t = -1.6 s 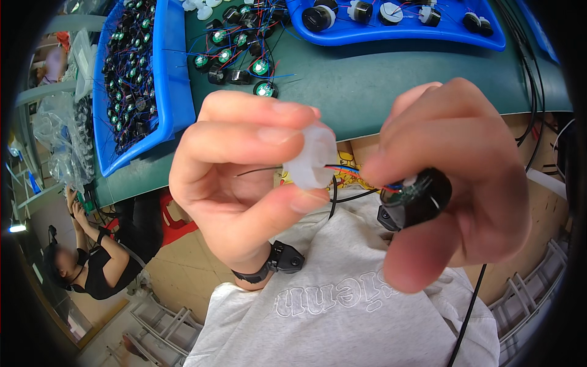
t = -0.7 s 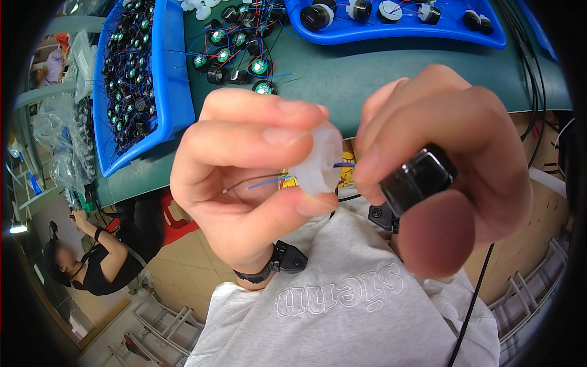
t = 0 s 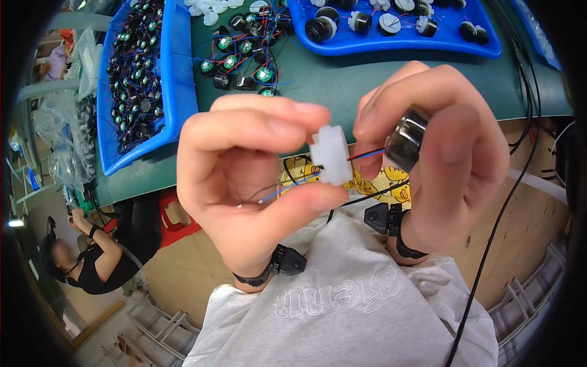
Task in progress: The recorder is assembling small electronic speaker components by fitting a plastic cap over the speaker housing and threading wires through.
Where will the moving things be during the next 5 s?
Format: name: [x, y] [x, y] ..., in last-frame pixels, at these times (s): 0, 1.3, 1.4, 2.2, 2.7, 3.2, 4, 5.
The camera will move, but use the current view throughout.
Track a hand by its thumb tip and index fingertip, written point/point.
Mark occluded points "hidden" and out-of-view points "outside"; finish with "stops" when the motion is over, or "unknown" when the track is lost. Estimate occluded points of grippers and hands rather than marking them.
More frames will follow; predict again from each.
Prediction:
white plastic cap: [332, 156] [262, 225] [263, 224] [285, 230] [236, 287] [253, 268] [230, 193] [263, 140]
black round speaker with wires: [408, 139] [304, 219] [308, 219] [345, 230] [320, 317] [314, 267] [286, 206] [301, 138]
left hand: [339, 205]/[274, 135] [278, 273]/[236, 183] [278, 273]/[236, 183] [308, 253]/[267, 206] [245, 324]/[209, 251] [266, 306]/[225, 233] [247, 243]/[214, 161] [254, 141]/[247, 134]
right hand: [486, 129]/[378, 121] [300, 222]/[299, 221] [298, 223]/[297, 219] [313, 233]/[324, 227] [331, 317]/[310, 312] [317, 287]/[310, 239] [297, 214]/[278, 192] [289, 154]/[257, 114]

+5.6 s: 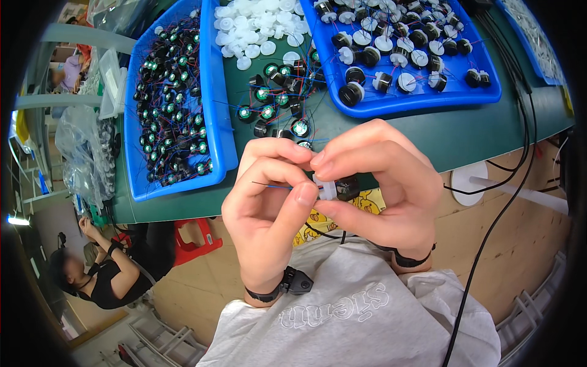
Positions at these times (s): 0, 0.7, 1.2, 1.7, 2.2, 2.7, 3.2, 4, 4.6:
white plastic cap: [326, 188] [328, 196] [317, 197] [313, 199] [310, 196] [316, 178] [316, 190] [307, 194] [303, 199]
black round speaker with wires: [347, 187] [345, 195] [334, 190] [329, 192] [326, 191] [334, 175] [337, 191] [327, 198] [323, 199]
left hand: [312, 189]/[307, 186] [304, 198]/[303, 190] [304, 207]/[303, 200] [294, 212]/[290, 205] [291, 211]/[288, 206] [291, 199]/[279, 178] [319, 209]/[253, 126] [306, 216]/[280, 195] [299, 223]/[274, 211]
right hand: [327, 202]/[330, 172] [330, 209]/[331, 183] [332, 207]/[327, 172] [322, 213]/[325, 159] [322, 212]/[328, 151] [322, 198]/[342, 136] [329, 207]/[331, 171] [333, 213]/[325, 178] [330, 215]/[324, 182]

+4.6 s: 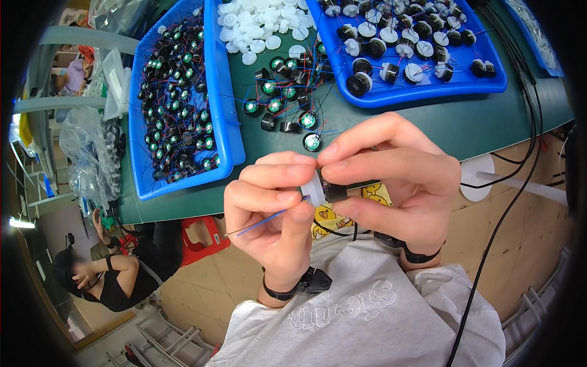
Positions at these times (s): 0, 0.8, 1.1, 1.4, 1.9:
white plastic cap: [314, 189] [308, 191] [308, 197] [314, 204] [326, 221]
black round speaker with wires: [335, 190] [327, 195] [326, 198] [334, 206] [342, 228]
left hand: [311, 214]/[284, 203] [311, 212]/[276, 209] [314, 216]/[277, 213] [314, 218]/[279, 220] [317, 242]/[294, 215]
right hand: [342, 207]/[335, 171] [335, 215]/[324, 177] [332, 214]/[323, 177] [341, 218]/[332, 186] [337, 255]/[334, 202]

